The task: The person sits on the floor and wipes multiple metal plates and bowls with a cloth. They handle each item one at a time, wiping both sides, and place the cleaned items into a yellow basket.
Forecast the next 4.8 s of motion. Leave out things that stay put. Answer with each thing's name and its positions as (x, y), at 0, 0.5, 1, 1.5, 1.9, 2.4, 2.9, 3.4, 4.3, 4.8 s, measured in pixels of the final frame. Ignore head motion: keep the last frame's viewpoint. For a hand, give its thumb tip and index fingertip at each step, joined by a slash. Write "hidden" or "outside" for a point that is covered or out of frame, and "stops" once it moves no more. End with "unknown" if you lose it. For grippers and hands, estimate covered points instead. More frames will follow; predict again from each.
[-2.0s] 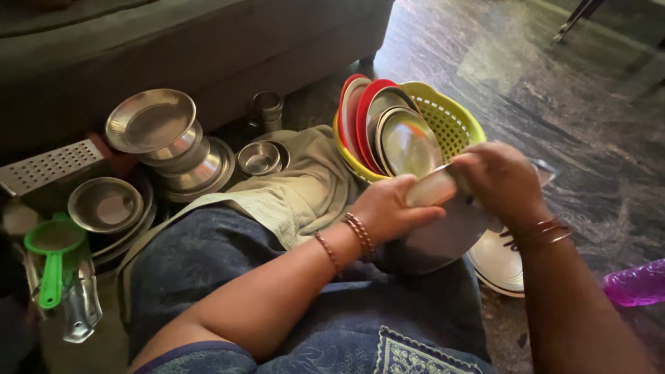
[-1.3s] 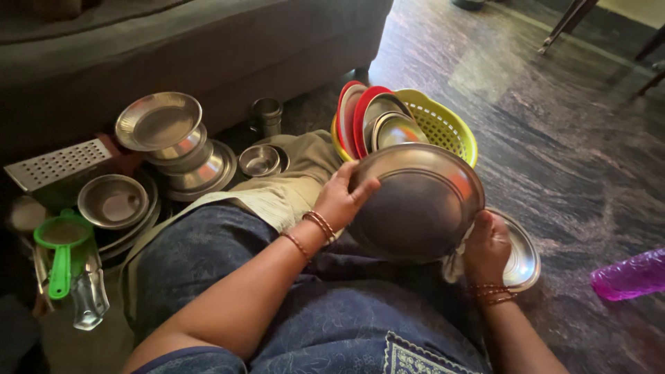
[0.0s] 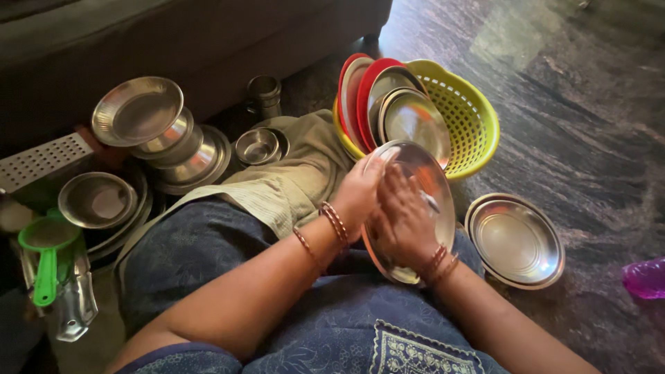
off-white wiping cloth: (424, 203) (441, 208) (385, 210) (442, 201) (398, 255) (401, 264) (510, 239) (551, 309) (559, 315) (498, 272)
wide rimmed steel plate: (409, 212) (412, 217) (418, 200) (421, 210) (422, 206) (412, 211) (411, 212) (436, 230) (482, 246) (479, 224)
small steel plate: (516, 242) (516, 242) (516, 242) (516, 242) (516, 242) (516, 242) (516, 242) (516, 242) (541, 230) (521, 237)
left hand: (378, 159)/(391, 154) (388, 177)/(393, 159) (378, 162)/(391, 151) (406, 179)/(407, 153) (394, 170)/(400, 151) (371, 172)/(377, 157) (372, 174)/(383, 162) (400, 197)/(404, 183) (473, 229)/(460, 207) (409, 195)/(411, 191)
right hand: (375, 211)/(381, 172) (420, 224)/(433, 195) (378, 245)/(373, 210) (426, 220)/(438, 187) (389, 287)/(395, 248) (415, 298)/(407, 270) (515, 249)/(516, 235) (487, 274)/(489, 272) (569, 273)/(572, 260) (502, 250)/(512, 248)

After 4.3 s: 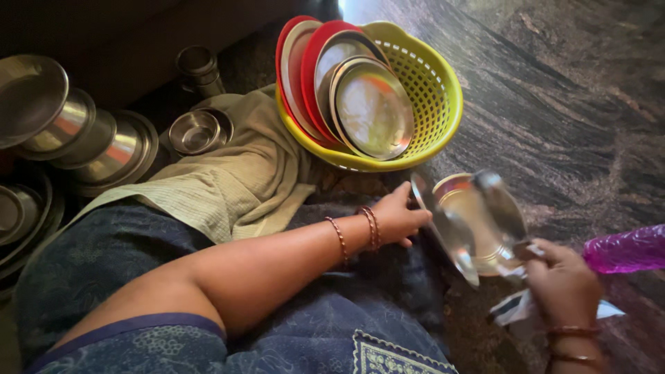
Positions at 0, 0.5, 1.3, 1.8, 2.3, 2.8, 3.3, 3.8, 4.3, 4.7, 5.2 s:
off-white wiping cloth: (517, 301) (460, 255) (410, 152) (379, 154) (432, 187) (467, 191) (332, 221) (378, 143) (371, 228) (363, 163) (396, 207)
wide rimmed steel plate: (445, 229) (442, 205) hidden hidden hidden hidden hidden hidden hidden hidden hidden
small steel plate: (502, 213) (485, 218) stops
rimmed steel plate: hidden hidden hidden (368, 105) (362, 101) (335, 140) (361, 190) (363, 200) (360, 197) (363, 202) (359, 207)
flat round steel plate: (374, 111) (374, 111) (372, 107) (410, 95) (416, 132) (392, 120) (362, 104) stops
left hand: (429, 216)/(418, 191) (360, 181)/(365, 175) (336, 130)/(335, 126) (337, 125)/(334, 128) (343, 99)/(339, 91) (289, 93)/(290, 79) (332, 136)/(348, 125) (352, 151)/(363, 129) (339, 139)/(354, 122) (342, 142)/(359, 127) (345, 159)/(351, 133)
right hand: (529, 257)/(533, 243) (464, 233)/(476, 229) (353, 152)/(356, 149) (380, 114)/(385, 126) (460, 136)/(454, 135) (535, 151)/(481, 146) (344, 264)/(336, 224) (351, 178)/(364, 137) (344, 251)/(362, 219) (324, 199)/(328, 158) (377, 235)/(398, 205)

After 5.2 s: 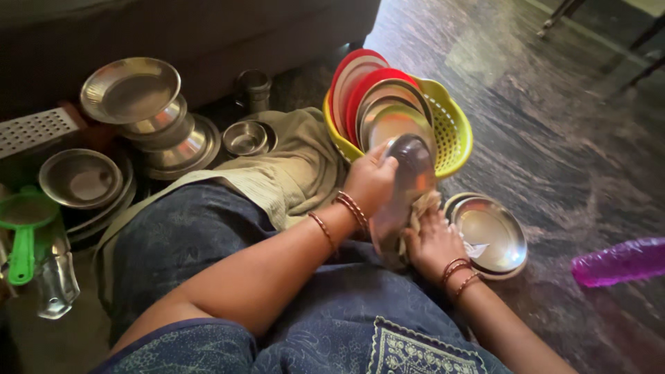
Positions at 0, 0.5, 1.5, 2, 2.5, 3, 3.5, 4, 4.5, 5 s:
off-white wiping cloth: (424, 211) (378, 243) (380, 156) (417, 192) (375, 160) (416, 182) (377, 160) (420, 198) (382, 220) (534, 147)
rimmed steel plate: (403, 201) (401, 201) (396, 196) (395, 198) (397, 195) (395, 197) (400, 193) (397, 198) (397, 187) (418, 200)
left hand: (396, 159)/(399, 141) (384, 161)/(389, 145) (369, 141)/(383, 142) (377, 154)/(383, 141) (369, 152)/(379, 143) (376, 158)/(377, 144) (370, 151)/(379, 144) (374, 164)/(376, 148) (374, 166)/(370, 151) (380, 133)/(384, 141)
right hand: (407, 233)/(424, 211) (384, 245)/(380, 242) (371, 192)/(371, 160) (403, 217)/(415, 185) (370, 201)/(368, 162) (404, 202)/(411, 170) (373, 197)/(370, 163) (405, 224)/(407, 201) (380, 237)/(377, 199) (526, 151)/(548, 132)

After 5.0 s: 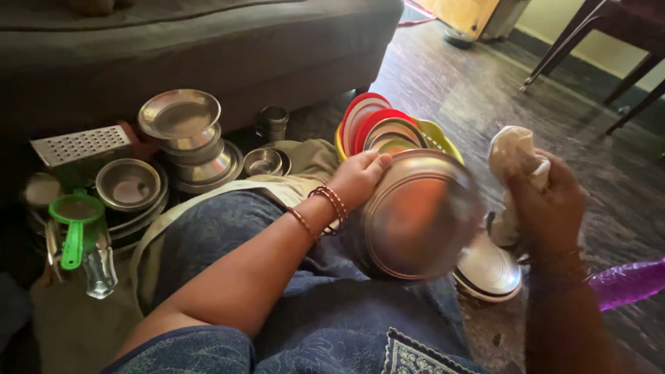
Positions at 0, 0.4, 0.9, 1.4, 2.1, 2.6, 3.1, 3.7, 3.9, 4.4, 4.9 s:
off-white wiping cloth: (514, 166) (378, 202) (404, 212) (400, 209) (438, 179) (455, 246) (407, 162) (442, 257) (460, 218) (413, 158) (434, 223)
rimmed steel plate: (420, 215) (384, 214) (387, 207) (378, 211) (417, 209) (416, 216) (416, 210) (406, 222) (413, 195) (425, 197) (412, 193)
left hand: (387, 156)/(390, 164) (355, 167)/(376, 177) (369, 173)/(370, 184) (347, 173)/(346, 180) (400, 185)/(394, 186) (397, 191)/(384, 179) (417, 201)/(407, 184) (400, 194)/(387, 183) (397, 185)/(383, 181) (419, 195)/(404, 184) (399, 198)/(386, 190)
right hand: (508, 169)/(525, 155) (370, 249)/(367, 209) (409, 173)/(406, 158) (388, 228)/(396, 203) (441, 145)/(436, 142) (465, 208)/(453, 208) (406, 143)/(406, 112) (456, 217)/(448, 221) (473, 177)/(485, 168) (409, 144)/(410, 111) (457, 186)/(447, 182)

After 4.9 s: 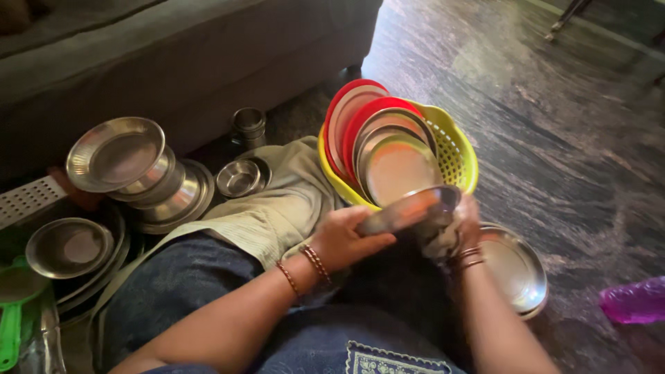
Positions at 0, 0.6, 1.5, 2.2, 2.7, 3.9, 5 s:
off-white wiping cloth: (443, 239) (410, 204) (484, 228) (469, 255) (396, 236) (403, 165) (519, 336)
rimmed steel plate: (412, 216) (419, 259) (414, 244) (414, 248) (391, 236) (397, 236) (456, 220)
left hand: (390, 243)/(376, 229) (432, 236)/(415, 206) (409, 232)/(377, 210) (408, 228)/(393, 209) (358, 175)/(362, 186) (379, 175)/(380, 183) (438, 210)/(431, 207)
right hand: (469, 194)/(457, 188) (402, 179)/(400, 143) (499, 177)/(514, 153) (490, 212)/(490, 203) (374, 269)/(387, 223) (388, 188)/(391, 160) (493, 301)/(496, 293)

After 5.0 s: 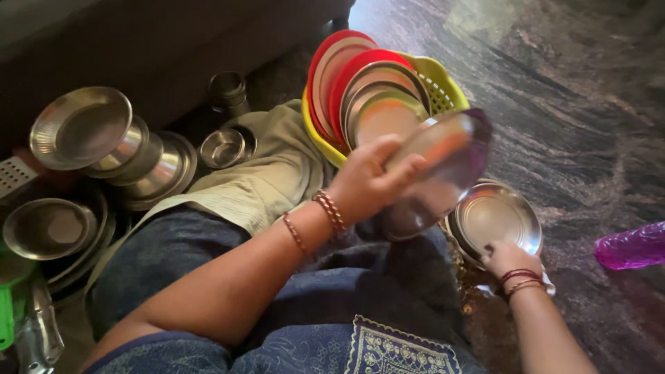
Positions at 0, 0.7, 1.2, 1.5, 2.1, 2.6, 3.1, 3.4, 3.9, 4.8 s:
off-white wiping cloth: (509, 286) (545, 277) (489, 282) (439, 198) (385, 184) (380, 223) (380, 186) (362, 200) (384, 144) (367, 249)
small steel plate: (499, 221) (548, 211) (499, 221) (502, 216) stops
rimmed steel plate: (436, 173) (474, 247) hidden hidden hidden hidden hidden hidden hidden hidden
flat round steel plate: (387, 121) (387, 121) (387, 121) (387, 121) (389, 125) (370, 117) (374, 191) (378, 191) (385, 191) (388, 196)
left hand: (417, 164)/(411, 162) (444, 251)/(445, 250) (404, 184)/(400, 177) (370, 200)/(372, 164) (359, 199)/(369, 168) (352, 106)/(340, 99) (345, 146)/(358, 134) (353, 145)/(363, 131) (374, 143)/(381, 127) (368, 151)/(370, 134)
right hand: (484, 255)/(488, 247) (547, 235)/(554, 238) (479, 243)/(487, 237) (432, 155)/(436, 152) (370, 159)/(373, 158) (366, 175)/(368, 171) (379, 183)/(395, 138) (367, 241)/(363, 205) (359, 188)/(373, 147) (362, 282)/(373, 262)

